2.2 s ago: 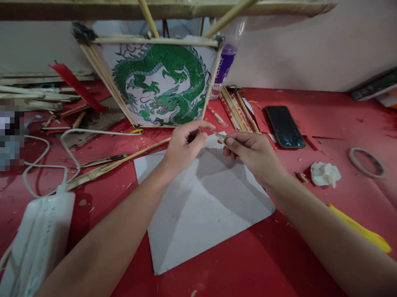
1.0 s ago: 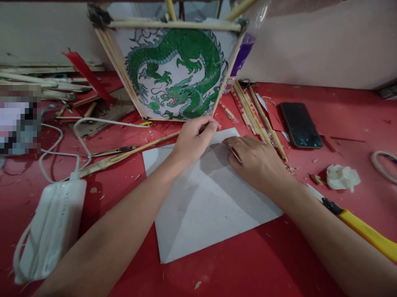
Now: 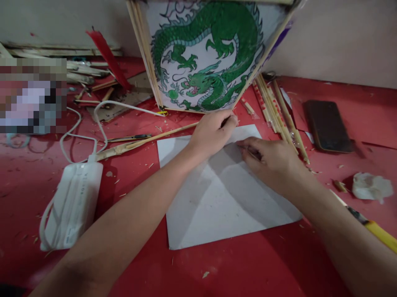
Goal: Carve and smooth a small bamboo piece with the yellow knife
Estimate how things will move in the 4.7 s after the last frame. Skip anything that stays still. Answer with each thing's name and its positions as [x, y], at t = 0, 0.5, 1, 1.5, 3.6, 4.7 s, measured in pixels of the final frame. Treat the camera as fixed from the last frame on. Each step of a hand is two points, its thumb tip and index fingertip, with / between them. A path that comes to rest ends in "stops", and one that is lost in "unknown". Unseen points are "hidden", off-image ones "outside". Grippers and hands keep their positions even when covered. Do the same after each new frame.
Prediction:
small pointed bamboo piece: [251, 152] [230, 163] [205, 190] [229, 160] [266, 137] [267, 136]
left hand: [236, 117]/[236, 131] [238, 117]/[237, 131] [238, 114]/[236, 130] [238, 112]/[235, 129] [240, 100]/[235, 127] [252, 129]/[247, 131]
right hand: [245, 150]/[235, 149] [235, 166]/[228, 165] [215, 198]/[202, 194] [234, 164]/[228, 164] [256, 136]/[250, 134] [264, 128]/[254, 125]

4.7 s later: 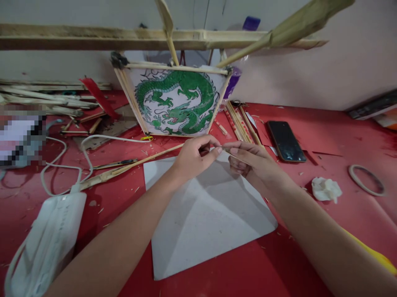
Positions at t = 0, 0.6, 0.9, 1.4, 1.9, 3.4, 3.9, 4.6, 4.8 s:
small pointed bamboo piece: [233, 156] [235, 156] [233, 156] [233, 150] [233, 150] [219, 168] [206, 189] [214, 178] [216, 186]
left hand: [222, 150]/[220, 151] [222, 151]/[220, 149] [223, 153]/[219, 150] [218, 149]/[216, 151] [219, 145]/[216, 153] [216, 142]/[215, 151] stops
right hand: [230, 149]/[224, 147] [228, 150]/[226, 157] [227, 150]/[225, 158] [237, 142]/[230, 149] [233, 149]/[227, 146] [223, 170]/[215, 168] [211, 190]/[200, 188] [216, 180]/[206, 178] [227, 165]/[221, 161]

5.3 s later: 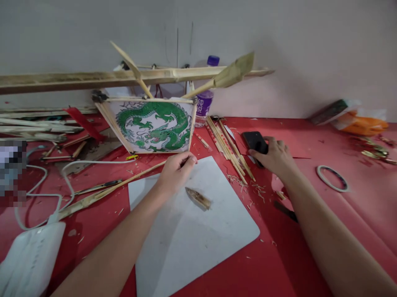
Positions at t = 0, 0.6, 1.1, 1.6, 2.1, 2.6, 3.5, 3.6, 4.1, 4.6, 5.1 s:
small pointed bamboo piece: [198, 199] [198, 199] [194, 196] [197, 192] [206, 186] [207, 183] [204, 180] [204, 181] [206, 178] [188, 201] [193, 194]
right hand: [250, 149]/[264, 139] [221, 164]/[220, 154] [196, 202]/[193, 195] [205, 192]/[197, 193] [205, 182]/[204, 184] [205, 180]/[206, 183] [204, 181]/[206, 181] [204, 182]/[205, 182] [208, 178]/[205, 176] [198, 205]/[188, 204] [202, 195]/[196, 194]

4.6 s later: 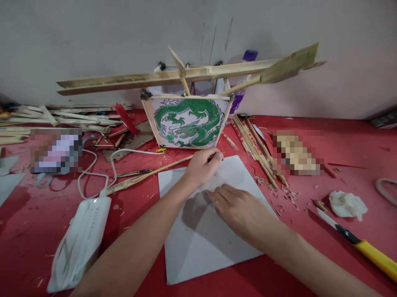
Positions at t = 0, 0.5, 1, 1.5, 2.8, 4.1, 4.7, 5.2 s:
small pointed bamboo piece: [212, 197] [217, 191] [211, 196] [231, 177] [233, 168] [240, 163] [234, 167] [232, 166]
right hand: [223, 202]/[213, 200] [227, 193]/[220, 191] [223, 199]/[215, 199] [233, 181]/[229, 178] [230, 167]/[231, 169] [233, 164]/[233, 161] [227, 174]/[228, 159] [230, 166]/[229, 162]

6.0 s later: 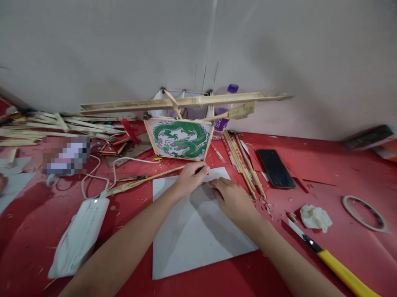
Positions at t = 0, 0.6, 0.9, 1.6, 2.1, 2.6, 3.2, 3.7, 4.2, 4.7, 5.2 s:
small pointed bamboo piece: [212, 187] [215, 190] [216, 189] [201, 203] [208, 195] [211, 190] [221, 187] [194, 213] [214, 194] [219, 188] [193, 214]
left hand: [209, 167]/[208, 176] [201, 166]/[192, 175] [201, 167]/[188, 171] stops
right hand: [216, 188]/[208, 187] [215, 187]/[208, 187] [216, 188]/[208, 186] [206, 204]/[195, 201] [209, 196]/[200, 191] [212, 193]/[204, 188] [218, 187]/[211, 184] [200, 213]/[188, 208] [214, 194]/[205, 191] [218, 189]/[211, 187] [201, 215]/[188, 210]

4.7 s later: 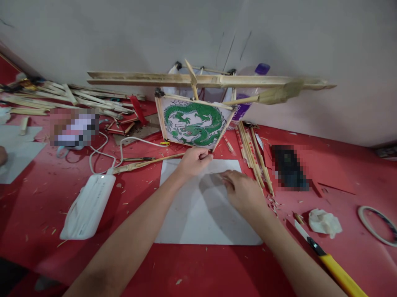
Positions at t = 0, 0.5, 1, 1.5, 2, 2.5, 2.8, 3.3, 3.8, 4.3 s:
small pointed bamboo piece: [226, 181] [197, 202] [228, 180] [216, 184] [207, 194] [220, 184] [221, 182] [205, 196] [218, 188] [208, 191]
right hand: [226, 181]/[218, 178] [205, 204]/[192, 198] [228, 180]/[221, 176] [221, 186]/[213, 184] [212, 199]/[200, 192] [222, 185]/[215, 180] [222, 184]/[215, 180] [212, 199]/[201, 196] [219, 190]/[210, 186] [215, 193]/[205, 189]

